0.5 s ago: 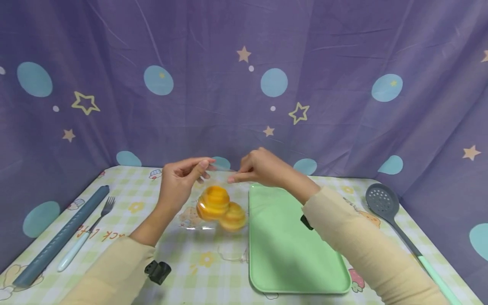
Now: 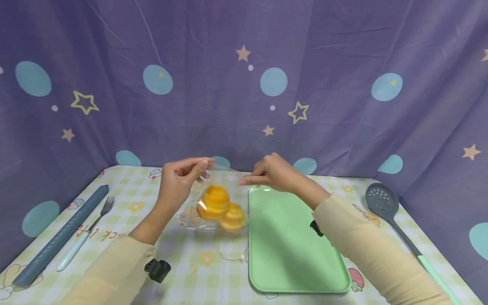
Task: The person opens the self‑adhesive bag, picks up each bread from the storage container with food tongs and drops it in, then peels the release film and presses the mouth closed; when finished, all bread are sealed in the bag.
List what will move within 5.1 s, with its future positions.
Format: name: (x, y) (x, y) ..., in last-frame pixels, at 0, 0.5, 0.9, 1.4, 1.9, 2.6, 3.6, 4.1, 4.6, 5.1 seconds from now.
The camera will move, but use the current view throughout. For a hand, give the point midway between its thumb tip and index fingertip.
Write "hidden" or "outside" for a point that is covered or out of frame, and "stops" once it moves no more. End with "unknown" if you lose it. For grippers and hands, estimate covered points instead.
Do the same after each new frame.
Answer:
clear plastic bag with bread rolls: (217, 202) (215, 202) (216, 203) (214, 198) (213, 202) (211, 197) (199, 218) (201, 217) (202, 223) (204, 227)
left hand: (205, 161) (199, 160) (197, 160) (187, 158) (178, 173) (174, 177) (168, 176) (173, 178) (176, 185) (174, 188)
right hand: (241, 189) (257, 194) (267, 197) (255, 192) (247, 187) (241, 180) (226, 186) (223, 189) (222, 208) (227, 209)

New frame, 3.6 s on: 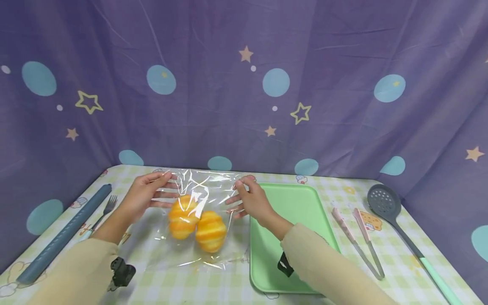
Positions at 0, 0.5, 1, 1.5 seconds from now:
clear plastic bag with bread rolls: (201, 218) (203, 216) (204, 222) (206, 227)
left hand: (171, 176) (176, 177) (178, 185) (176, 188)
right hand: (228, 186) (224, 189) (224, 208) (229, 209)

